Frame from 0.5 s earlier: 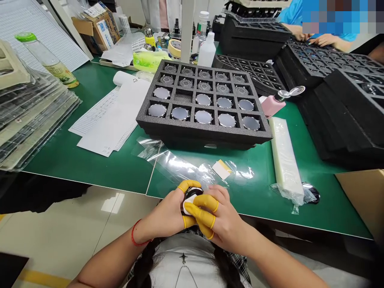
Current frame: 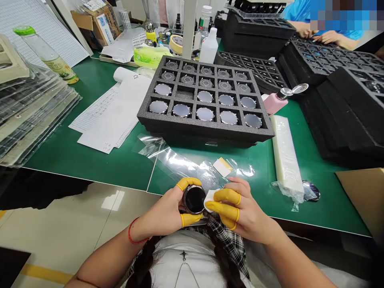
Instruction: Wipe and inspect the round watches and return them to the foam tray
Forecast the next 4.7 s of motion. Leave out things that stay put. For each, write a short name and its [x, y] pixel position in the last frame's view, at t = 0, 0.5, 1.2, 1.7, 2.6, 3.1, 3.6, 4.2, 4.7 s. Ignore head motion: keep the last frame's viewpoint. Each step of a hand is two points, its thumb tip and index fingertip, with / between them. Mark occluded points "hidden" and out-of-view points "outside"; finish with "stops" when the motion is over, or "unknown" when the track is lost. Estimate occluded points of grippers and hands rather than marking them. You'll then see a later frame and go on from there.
round black watch: [194, 199] [195, 199] [183, 182] [172, 180] [176, 181] [188, 194] [190, 201] stops
small white wiping cloth: [209, 199] [205, 187] [221, 175] [214, 167] stops
round translucent protective film: hidden hidden hidden [194, 209] [186, 205] [198, 208] [190, 201] stops
left hand: [206, 218]/[203, 189] [206, 215]/[202, 187] [196, 194]/[186, 170] [186, 192]/[173, 166] [188, 191]/[178, 171] [198, 209]/[195, 183] [199, 215]/[198, 188] stops
right hand: [220, 207]/[208, 207] [216, 197]/[200, 191] [223, 192]/[214, 181] [198, 200]/[194, 180] [202, 202]/[196, 205] [205, 195]/[209, 203] [196, 197]/[200, 198] [198, 194]/[203, 201] [199, 195]/[203, 201]

